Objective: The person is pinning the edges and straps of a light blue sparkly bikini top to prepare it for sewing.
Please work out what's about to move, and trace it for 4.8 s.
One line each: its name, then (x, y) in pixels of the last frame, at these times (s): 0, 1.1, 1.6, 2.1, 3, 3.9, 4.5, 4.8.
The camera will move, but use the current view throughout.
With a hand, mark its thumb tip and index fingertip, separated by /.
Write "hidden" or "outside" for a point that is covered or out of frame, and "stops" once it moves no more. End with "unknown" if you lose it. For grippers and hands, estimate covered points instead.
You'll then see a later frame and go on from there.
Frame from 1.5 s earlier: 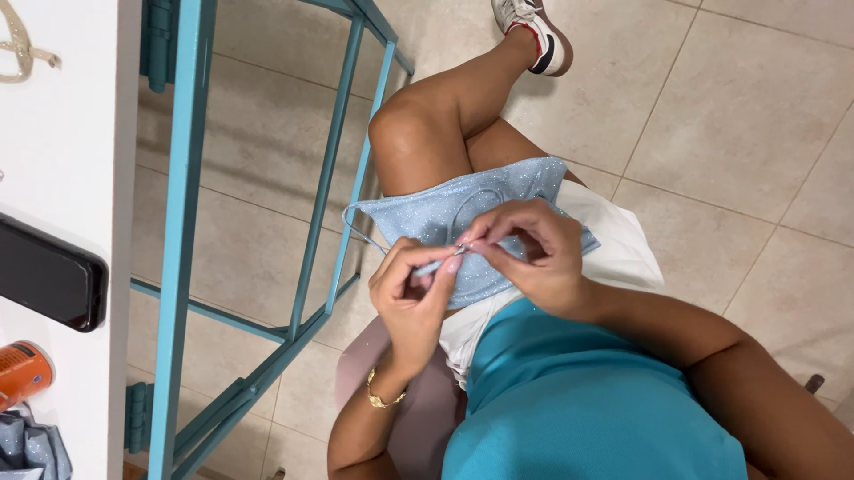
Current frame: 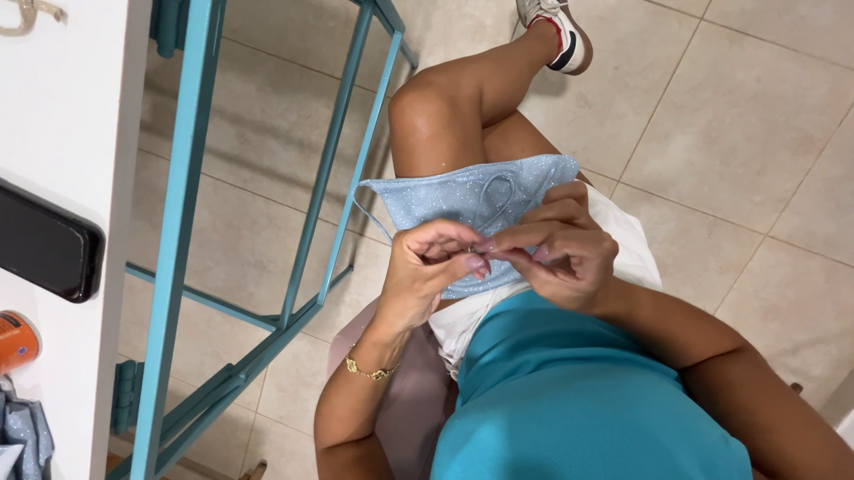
light blue sparkly bikini top: (467, 207) (509, 212) (507, 211) (485, 212) (478, 227) (479, 226) (476, 216) (480, 217)
left hand: (482, 262)/(480, 241) (519, 267)/(521, 249) (540, 276)/(548, 269) (510, 272)/(512, 254) (361, 190)/(358, 182) (350, 184)/(356, 173) (337, 172)/(344, 164) (359, 172)/(380, 169)

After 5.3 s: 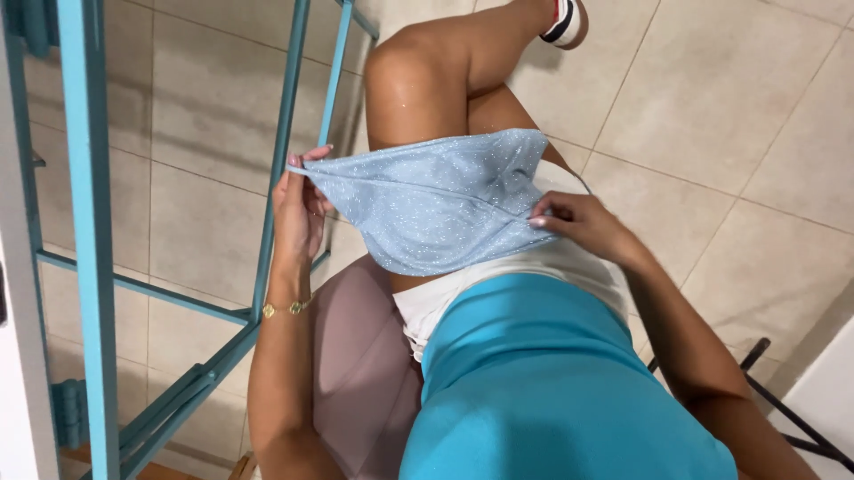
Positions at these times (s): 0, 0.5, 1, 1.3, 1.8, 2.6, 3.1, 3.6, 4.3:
light blue sparkly bikini top: (434, 197) (456, 207) (459, 152) (448, 170) (475, 208) (455, 176) (437, 155) (437, 172) (432, 183)
left hand: (293, 162)/(322, 154) (309, 207)/(343, 190) (285, 186)/(315, 166) (344, 207)/(355, 209) (410, 289)/(407, 283) (336, 233)/(329, 235) (501, 218)/(490, 177) (506, 225)/(508, 215) (452, 240)/(451, 227)
right hand: (533, 222)/(528, 217) (602, 177)/(596, 183) (590, 163)/(589, 161) (551, 165)/(549, 159) (570, 183)/(565, 178) (511, 50)/(511, 48) (526, 203)/(526, 194) (512, 222)/(515, 215) (506, 233)/(510, 223)

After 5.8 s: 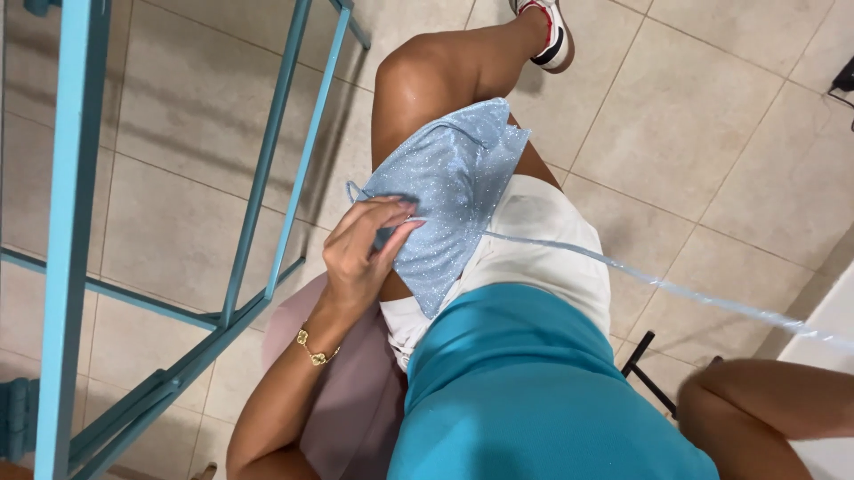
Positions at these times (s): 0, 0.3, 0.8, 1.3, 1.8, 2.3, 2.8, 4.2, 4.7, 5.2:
light blue sparkly bikini top: (443, 189) (447, 180) (433, 159) (424, 165) (439, 170) (445, 165) (456, 164) stops
left hand: (421, 218)/(414, 204) (420, 216)/(418, 203) (412, 217)/(406, 185) (424, 222)/(425, 209) (410, 212)/(411, 199) (415, 214)/(417, 210) (415, 209)/(420, 206) (419, 221)/(427, 215) stops

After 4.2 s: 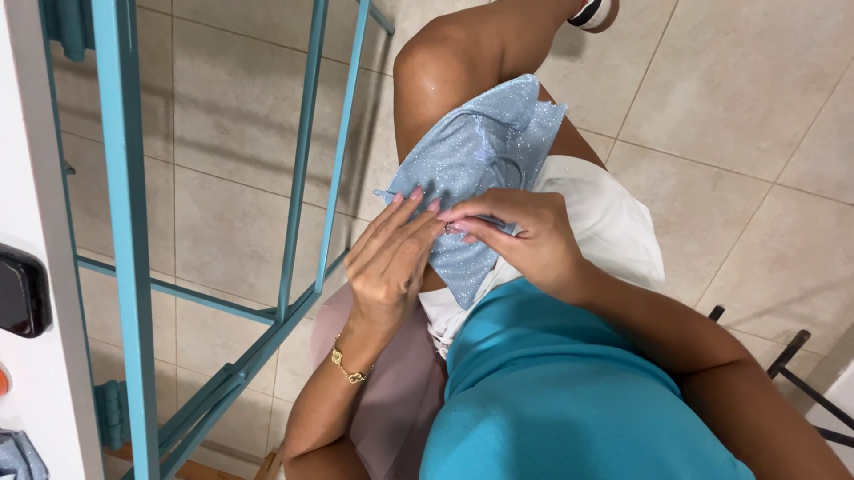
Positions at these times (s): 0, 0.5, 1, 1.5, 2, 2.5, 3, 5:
light blue sparkly bikini top: (474, 163) (474, 162) (479, 161) (480, 160) (481, 157) (480, 157) (481, 159) (485, 177)
left hand: (441, 227)/(450, 220) (438, 224)/(442, 217) (442, 225)/(447, 221) (443, 222)/(449, 220) (450, 229)/(459, 225) (455, 235)/(464, 233) (454, 238)/(464, 238) (459, 250)/(461, 240)
right hand: (458, 219)/(447, 212) (468, 233)/(467, 225) (463, 233)/(460, 231) (456, 238)/(452, 230) (453, 236)/(462, 221) (462, 241)/(462, 213) (464, 232)/(462, 229) unknown

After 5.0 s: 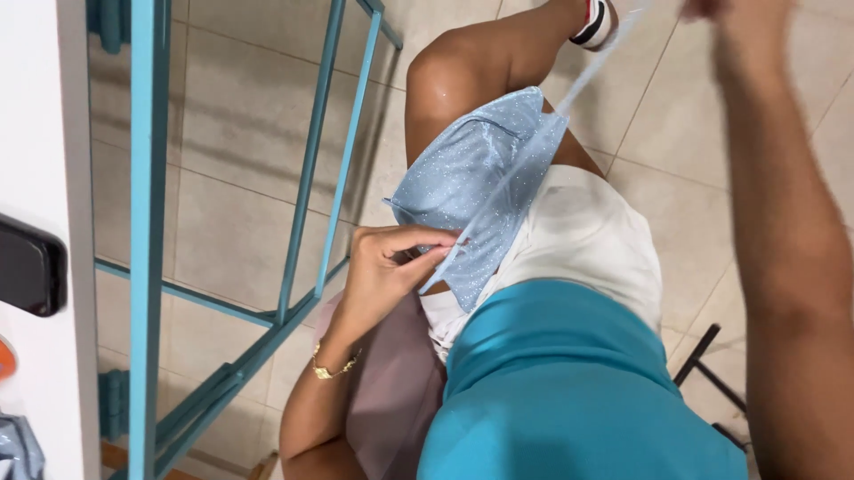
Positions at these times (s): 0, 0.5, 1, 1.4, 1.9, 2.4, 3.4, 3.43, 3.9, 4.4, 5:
light blue sparkly bikini top: (480, 180) (461, 197) (475, 190) (456, 189) (450, 189) (453, 183) (452, 183) (452, 183) (451, 183) (449, 187) (455, 184)
left hand: (453, 250)/(456, 240) (457, 285)/(463, 282) (459, 285)/(465, 283) (468, 289)/(475, 283) (462, 281)/(470, 275) (468, 276)/(478, 268) (469, 262)/(476, 252) (469, 262)/(476, 252) (471, 258)/(476, 247) (470, 261)/(483, 257) (469, 255)/(481, 257)

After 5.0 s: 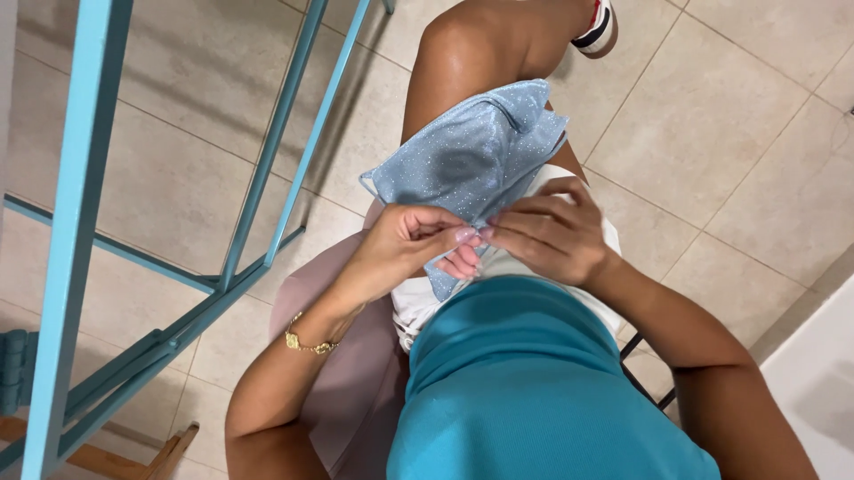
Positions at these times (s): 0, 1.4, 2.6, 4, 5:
light blue sparkly bikini top: (470, 163) (474, 158) (479, 158) (500, 148) (498, 154)
left hand: (473, 240)/(482, 243) (493, 250)/(500, 230) (487, 253)/(483, 232) (481, 239)/(485, 229) (474, 258)/(467, 234)
right hand: (496, 237)/(490, 231) (500, 236)/(499, 236) (494, 229)/(495, 231) (502, 219)/(495, 236) (500, 239)/(497, 235)

